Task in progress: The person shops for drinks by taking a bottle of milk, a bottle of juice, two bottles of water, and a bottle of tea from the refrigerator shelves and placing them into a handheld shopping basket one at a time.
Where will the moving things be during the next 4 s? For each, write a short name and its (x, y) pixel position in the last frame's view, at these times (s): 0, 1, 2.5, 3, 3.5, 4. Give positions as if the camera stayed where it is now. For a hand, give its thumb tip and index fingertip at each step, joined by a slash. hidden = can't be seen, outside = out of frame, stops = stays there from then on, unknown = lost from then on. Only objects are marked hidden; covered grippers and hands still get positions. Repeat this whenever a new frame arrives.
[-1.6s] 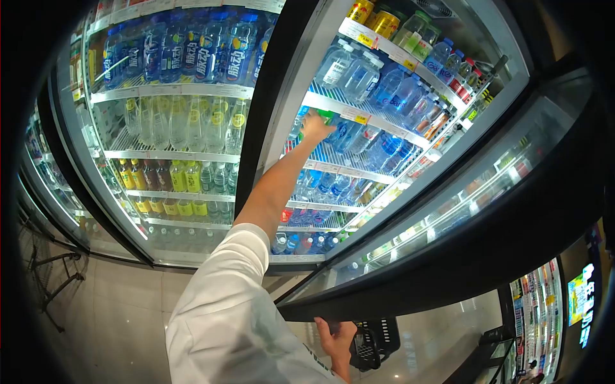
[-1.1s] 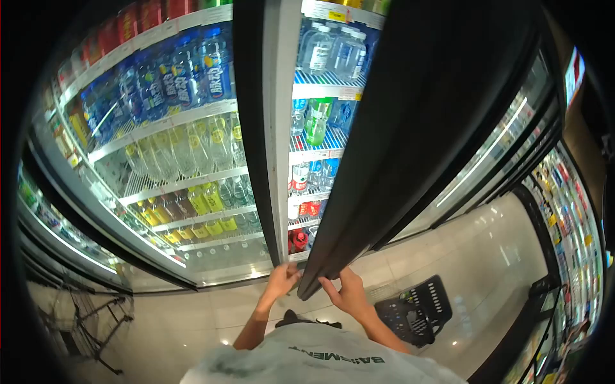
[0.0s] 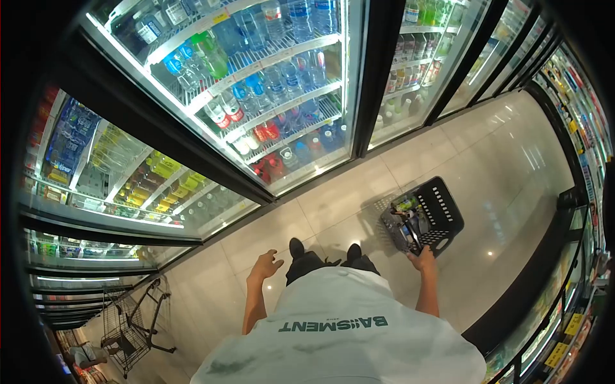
black wheeled shopping basket: (422, 218) (408, 237) (403, 226) stops
clear bottle with yellow cap: hidden hidden (407, 219) (407, 235) (428, 237) (402, 294)
left hand: (282, 260)/(274, 251) (323, 300)/(318, 287) (386, 244)/(375, 242) (387, 244)/(378, 240) (384, 249)/(374, 243) (375, 326)/(370, 313)
right hand: (408, 256)/(426, 245) (388, 273)/(394, 271) (406, 232)/(415, 223) (404, 231)/(404, 236) (434, 242)/(428, 246) (410, 309)/(406, 303)

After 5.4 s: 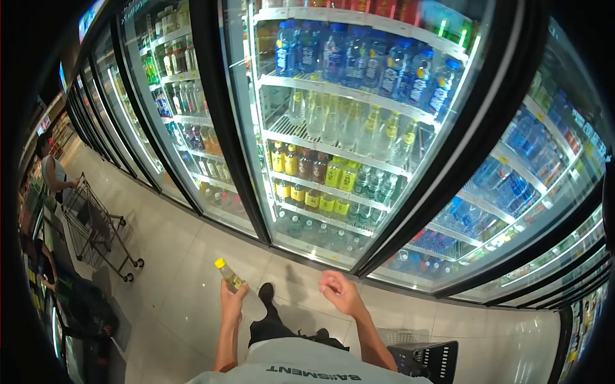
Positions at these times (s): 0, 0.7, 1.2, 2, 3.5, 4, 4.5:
black-framed glass refrigerator door: (346, 134) (330, 129) (305, 151) (335, 210) (289, 182) stops
clear bottle with yellow cap: (231, 276) (203, 206) (200, 183) (299, 106) (301, 105) (301, 105) hidden
left hand: (246, 284)/(237, 276) (211, 216)/(208, 209) (205, 191)/(204, 178) (310, 113)/(303, 101) (253, 214)/(263, 202) (326, 343)/(349, 330) (381, 365)/(394, 354)
right hand: (322, 290)/(324, 274) (232, 152)/(240, 153) (212, 192)/(219, 189) (213, 264)/(216, 260) (275, 364)/(274, 363) outside outside

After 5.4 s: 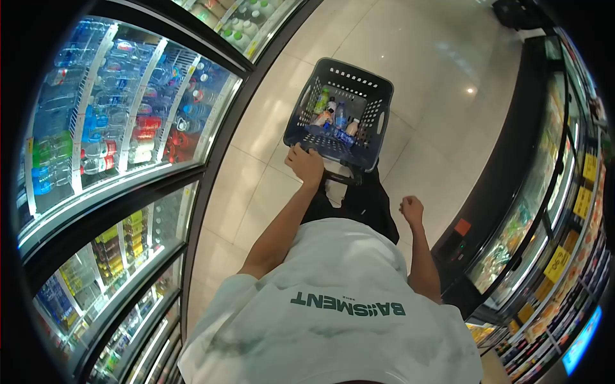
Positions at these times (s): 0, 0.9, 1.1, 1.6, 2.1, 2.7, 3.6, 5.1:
black-framed glass refrigerator door: (111, 264) (111, 264) (111, 264) (111, 264) (111, 264) (111, 264) (111, 264) (77, 245)
black wheeled shopping basket: (339, 115) (334, 134) (338, 132) (336, 119) (343, 115) stops
blue sports drink bottle: (339, 135) (338, 134) (341, 131) (344, 101) (325, 224) (314, 291) (237, 338) (166, 341)
left hand: (311, 152)/(297, 144) (300, 154)/(302, 148) (300, 155)/(303, 147) (306, 159)/(306, 148) (304, 212)/(304, 196) (313, 284)/(299, 276) (244, 336)/(230, 325) (170, 338)/(165, 334)
right hand: (403, 197)/(403, 198) (337, 142)/(342, 135) (338, 139)/(344, 136) (346, 112)/(343, 103) (329, 220)/(321, 200) (328, 286)/(313, 268) (254, 333)/(242, 323) (116, 325)/(115, 324)

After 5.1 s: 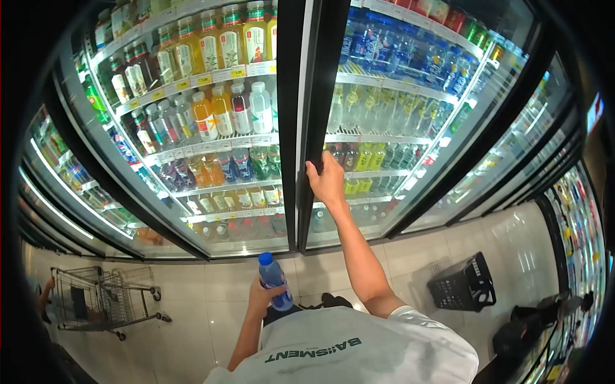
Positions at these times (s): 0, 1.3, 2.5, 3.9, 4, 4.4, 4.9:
black-framed glass refrigerator door: (399, 125) (514, 188) (413, 142) (377, 139) stops
blue sports drink bottle: (275, 282) (369, 42) hidden hidden hidden hidden hidden
left hand: (285, 287)/(277, 274) (381, 55)/(358, 36) (252, 301)/(249, 303) (317, 330)/(314, 329) (325, 327)/(320, 326) (344, 310)/(340, 310) (400, 261)/(399, 263)
right hand: (311, 163)/(321, 163) (421, 306)/(420, 303) (339, 260)/(344, 253) (388, 359)/(387, 360) (396, 351)/(393, 352) (397, 364)/(397, 365) (472, 320)/(473, 320)

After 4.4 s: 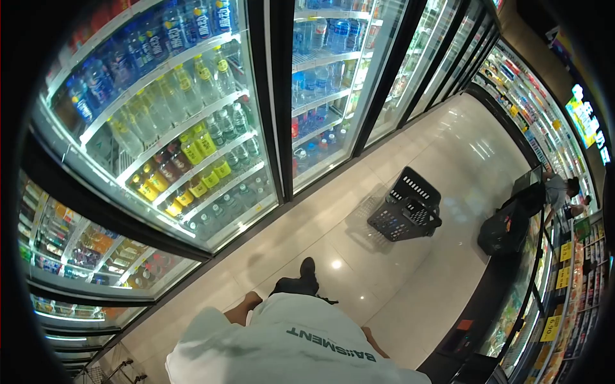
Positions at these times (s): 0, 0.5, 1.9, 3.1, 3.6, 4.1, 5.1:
water bottle with light blue cap and blue label: hidden hidden hidden hidden hidden (407, 191) (387, 202)
left hand: (260, 301)/(257, 302) (292, 227)/(293, 229) (335, 304)/(334, 303) (359, 308)/(359, 309) (399, 215)/(388, 217) (402, 215)/(394, 212) (403, 210)/(395, 210)
right hand: (353, 331)/(355, 331) (415, 257)/(418, 255) (395, 206)/(396, 204) (416, 222)/(417, 220) (427, 216)/(422, 219) (434, 202)/(432, 205) (386, 210)/(389, 211)

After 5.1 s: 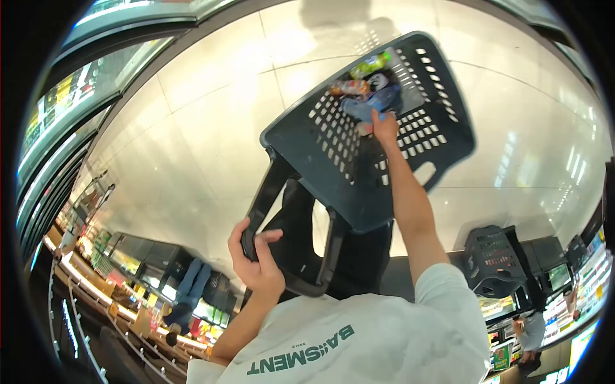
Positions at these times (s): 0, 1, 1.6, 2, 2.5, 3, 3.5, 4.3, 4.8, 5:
black wheeled shopping basket: (370, 130) (372, 168) stops
water bottle with light blue cap and blue label: (381, 102) (343, 375) (203, 372) (166, 365) (116, 334) (56, 285) (36, 220) hidden hidden hidden
left hand: (258, 237)/(246, 220) (305, 379)/(345, 362) (217, 370)/(219, 353) (187, 368)/(175, 351) (134, 340)/(124, 318) (69, 293)/(62, 260) (45, 224)/(45, 203) (35, 222)/(33, 199) unknown
right hand: (371, 110)/(381, 114) (407, 359)/(377, 336) (215, 372)/(213, 358) (176, 370)/(168, 350) (111, 338)/(102, 315) (53, 288)/(42, 257) unknown

